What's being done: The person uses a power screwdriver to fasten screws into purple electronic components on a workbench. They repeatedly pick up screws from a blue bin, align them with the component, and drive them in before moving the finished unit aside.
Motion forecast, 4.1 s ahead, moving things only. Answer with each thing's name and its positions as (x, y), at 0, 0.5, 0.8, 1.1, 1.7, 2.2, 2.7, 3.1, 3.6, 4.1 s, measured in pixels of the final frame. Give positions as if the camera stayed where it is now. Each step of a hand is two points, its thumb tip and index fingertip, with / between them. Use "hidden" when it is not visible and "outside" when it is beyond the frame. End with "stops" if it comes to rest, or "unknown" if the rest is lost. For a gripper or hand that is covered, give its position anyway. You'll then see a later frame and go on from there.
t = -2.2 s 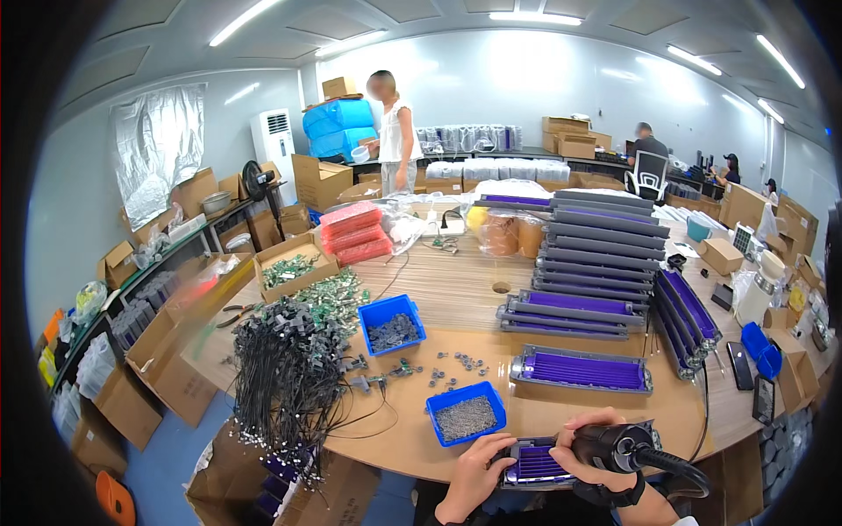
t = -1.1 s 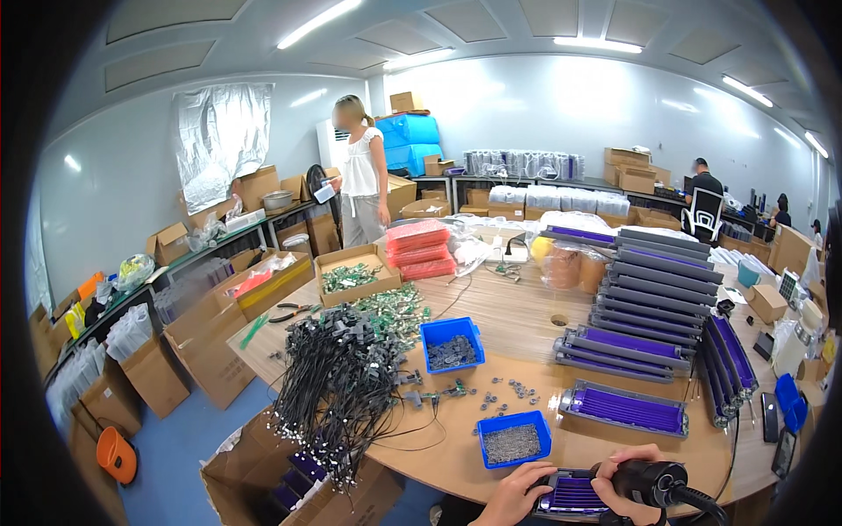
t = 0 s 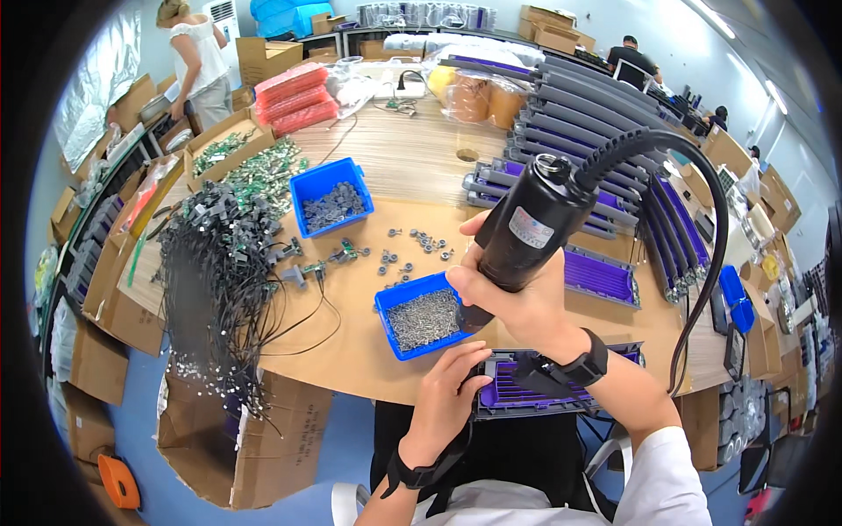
black corded power screwdriver: (524, 237) (527, 250) (526, 252) (518, 258) (562, 238) (577, 244) (580, 244) (576, 251) (583, 275) (556, 299)
left hand: (491, 379)/(490, 352) (489, 380)/(489, 352) (490, 381)/(490, 353) (488, 380)/(490, 353) (486, 379)/(473, 341) (486, 381)/(470, 329) (486, 384)/(476, 339) (486, 383)/(477, 342) (484, 380)/(480, 353) (485, 378)/(482, 353)
right hand: (454, 276)/(466, 229) (454, 282)/(468, 238) (453, 283)/(467, 240) (450, 287)/(463, 245) (487, 262)/(502, 216) (496, 267)/(513, 217) (499, 273)/(513, 222) (495, 279)/(511, 229) (491, 322)/(506, 262) (469, 340)/(483, 291)

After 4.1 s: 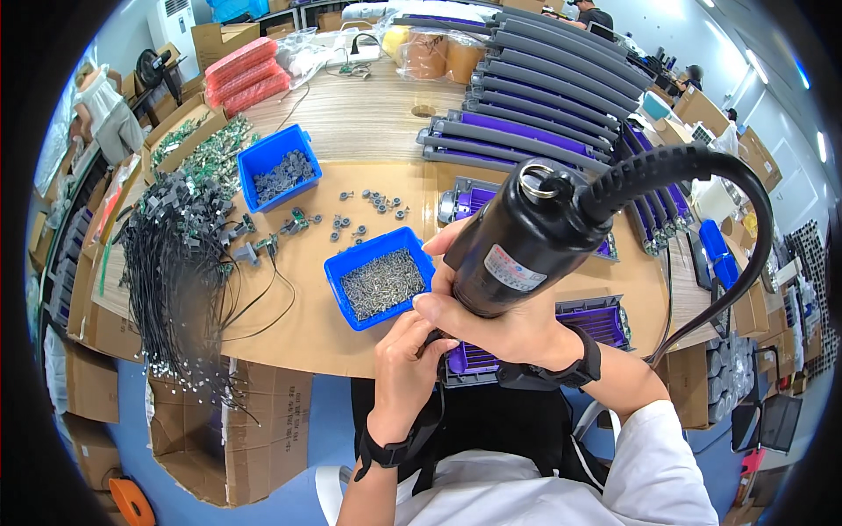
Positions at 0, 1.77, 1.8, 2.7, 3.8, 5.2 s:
black corded power screwdriver: (516, 250) (570, 308) (577, 311) (617, 357) (715, 326) (713, 230)
purple and gray grille housing: (529, 343) (524, 349) (529, 350) (573, 350) (640, 286) (690, 187)
left hand: (452, 343)/(445, 317) (439, 350)/(424, 330) (444, 351)/(431, 330) (495, 370)/(486, 351) (532, 361)/(506, 292) (489, 348)/(493, 330)
right hand: (419, 303)/(430, 246) (571, 321)/(574, 290) (577, 323)/(580, 294) (637, 347)/(645, 318) (698, 312)/(725, 298) (699, 215)/(704, 216)

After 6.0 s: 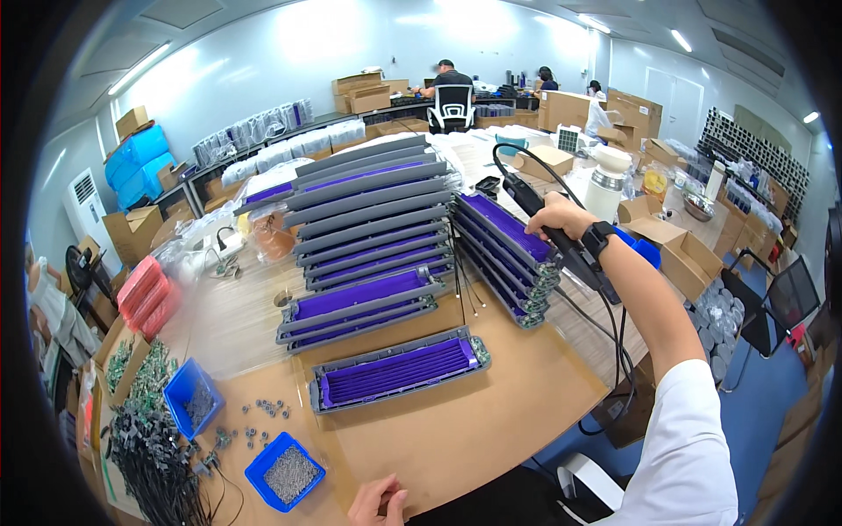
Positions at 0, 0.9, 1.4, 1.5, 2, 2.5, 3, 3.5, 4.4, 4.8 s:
black corded power screwdriver: (553, 231) (384, 289) (461, 328) (486, 365) (430, 360) (378, 307) (428, 320) (440, 347) (431, 413) (439, 405)
purple and gray grille housing: (507, 226) (497, 242) stops
purple and gray grille housing: (359, 293) (351, 296) (386, 337) (392, 382) (416, 428) (416, 441) (415, 447) (411, 453) (426, 465) (413, 469)
purple and gray grille housing: (358, 312) (358, 312) (358, 312) (358, 312) (358, 312) (350, 308) (367, 339) (368, 367) stops
purple and gray grille housing: (399, 370) (399, 370) (399, 370) (399, 370) (399, 370) (399, 370) (399, 370) (399, 382) (382, 414) (369, 427)
left hand: (401, 490)/(394, 477) (412, 488)/(402, 477) (410, 489)/(378, 467) (403, 488)/(350, 464) (388, 480)/(380, 469) (386, 482)/(380, 479) (392, 484)/(383, 482) (398, 486)/(387, 485) (410, 489)/(397, 488) (401, 498)/(390, 496)
right hand: (528, 231)/(536, 225) (403, 293)/(391, 277) (482, 337)/(464, 313) (508, 376)/(487, 349) (458, 385)/(453, 356) (400, 305)/(388, 293) (442, 328)/(428, 306) (466, 347)/(441, 331) (453, 417)/(428, 400) (460, 420)/(438, 391)

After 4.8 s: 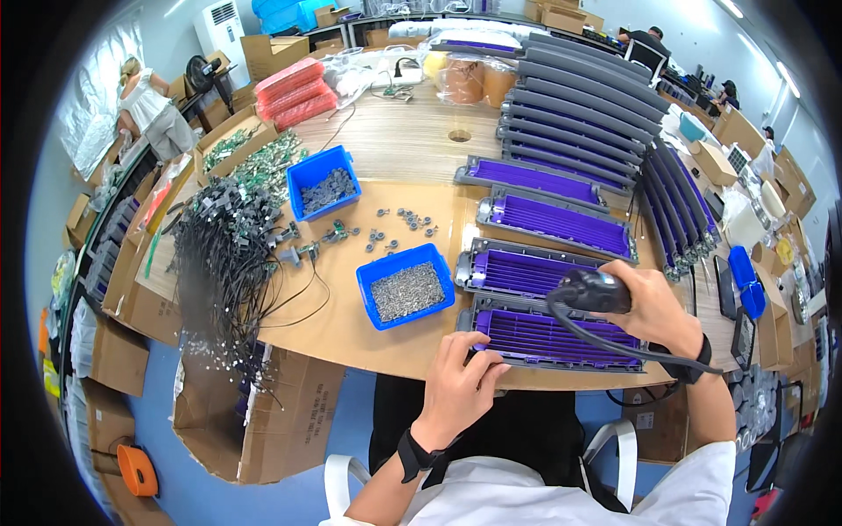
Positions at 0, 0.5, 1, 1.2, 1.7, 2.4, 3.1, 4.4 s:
black corded power screwdriver: (595, 292) (602, 390) (569, 381) (566, 376) (560, 374) (519, 292) (489, 288) (478, 307)
purple and gray grille housing: (553, 338) (545, 342) (545, 342) (545, 342) (545, 342) (545, 342) (545, 342) (544, 357)
small gray wired part with circuit board: (333, 234) (333, 234) (329, 236) (328, 229) (64, 342) (477, 345) (481, 323) (471, 340)
left hand: (501, 368)/(498, 360) (339, 304)/(328, 292) (327, 247)/(321, 242) (320, 241)/(318, 237) (85, 346)/(83, 324) (465, 362)/(476, 367) (471, 340)/(477, 346) (470, 350)/(465, 326)
right hand: (602, 316)/(604, 277) (610, 387)/(604, 355) (588, 386)/(579, 357) (584, 382)/(571, 355) (584, 374)/(568, 351) (532, 340)/(534, 287) (511, 319)/(510, 286) (502, 324)/(496, 294)

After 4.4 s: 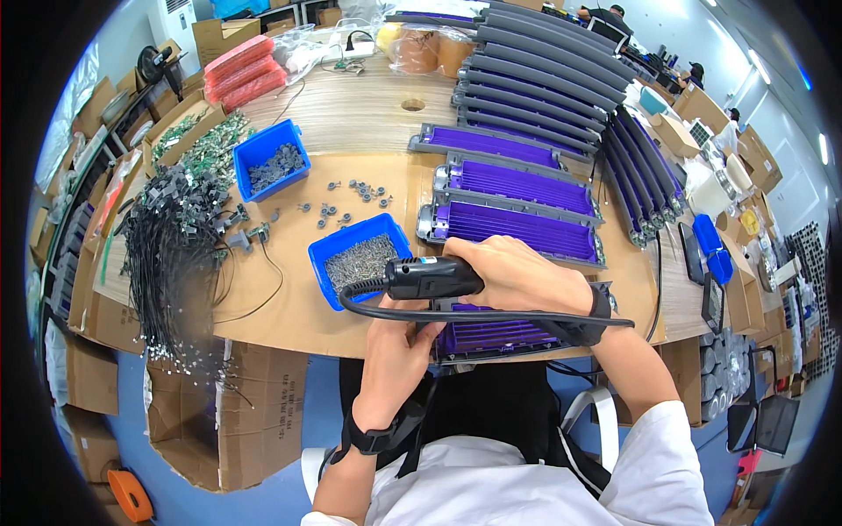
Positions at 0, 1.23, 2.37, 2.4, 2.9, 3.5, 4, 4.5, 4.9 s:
black corded power screwdriver: (441, 277) (432, 277) (418, 282) (418, 282) (417, 272) (479, 154) (464, 183) (446, 197) (475, 180)
purple and gray grille housing: (516, 326) (506, 329) (496, 331) (496, 331) (495, 330) (487, 328) stops
small gray wired part with circuit board: (435, 313) (430, 317) (420, 319) stops
left hand: (435, 324)/(429, 299) (428, 330)/(424, 297) (414, 331)/(411, 303) (413, 331)/(411, 303) (414, 329)/(413, 301) (418, 329)/(415, 301) (420, 329)/(415, 303) (421, 327)/(417, 302) (419, 330)/(405, 290)
right hand: (467, 294)/(459, 263) (448, 297)/(447, 265) (446, 310)/(418, 260) (446, 311)/(417, 261) (438, 298)/(422, 251) (392, 202)/(406, 142) (389, 216)/(403, 167) (372, 233)/(385, 192) (400, 208)/(416, 161)

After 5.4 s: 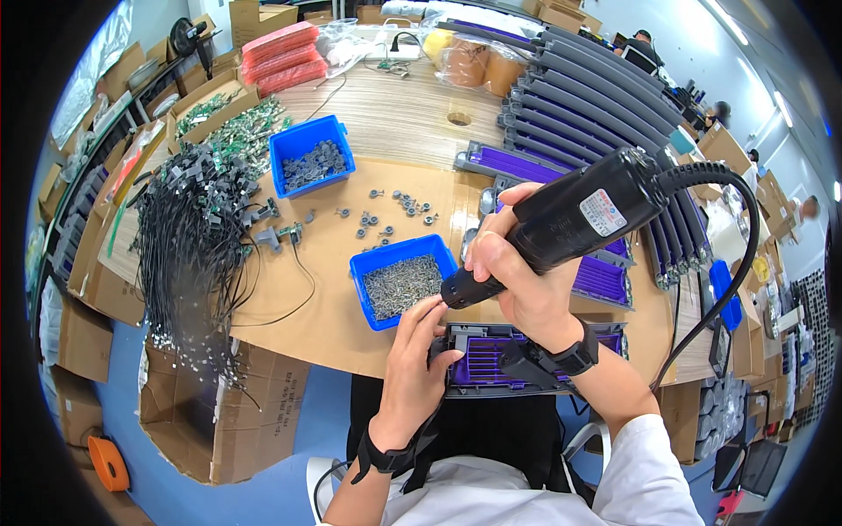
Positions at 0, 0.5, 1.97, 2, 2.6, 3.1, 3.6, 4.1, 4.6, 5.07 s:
black corded power screwdriver: (562, 224) (560, 232) (589, 281) (588, 281) (564, 272) (566, 219) (505, 218) (537, 222) (565, 219) (569, 220)
left hand: (457, 356)/(446, 306) (457, 356)/(447, 311) (457, 352)/(456, 325) (457, 352)/(456, 325) (456, 352)/(454, 325) (456, 350)/(456, 325) (459, 351)/(459, 325) (457, 354)/(451, 315) (459, 353)/(445, 302) (460, 354)/(447, 300)
right hand: (477, 240)/(498, 190) (471, 252)/(493, 200) (497, 302)/(523, 251) (494, 304)/(522, 252) (472, 317)/(491, 265) (466, 251)/(487, 190) (428, 247)/(447, 203) (449, 245)/(475, 193) (475, 232)/(503, 178) (482, 231)/(510, 181)

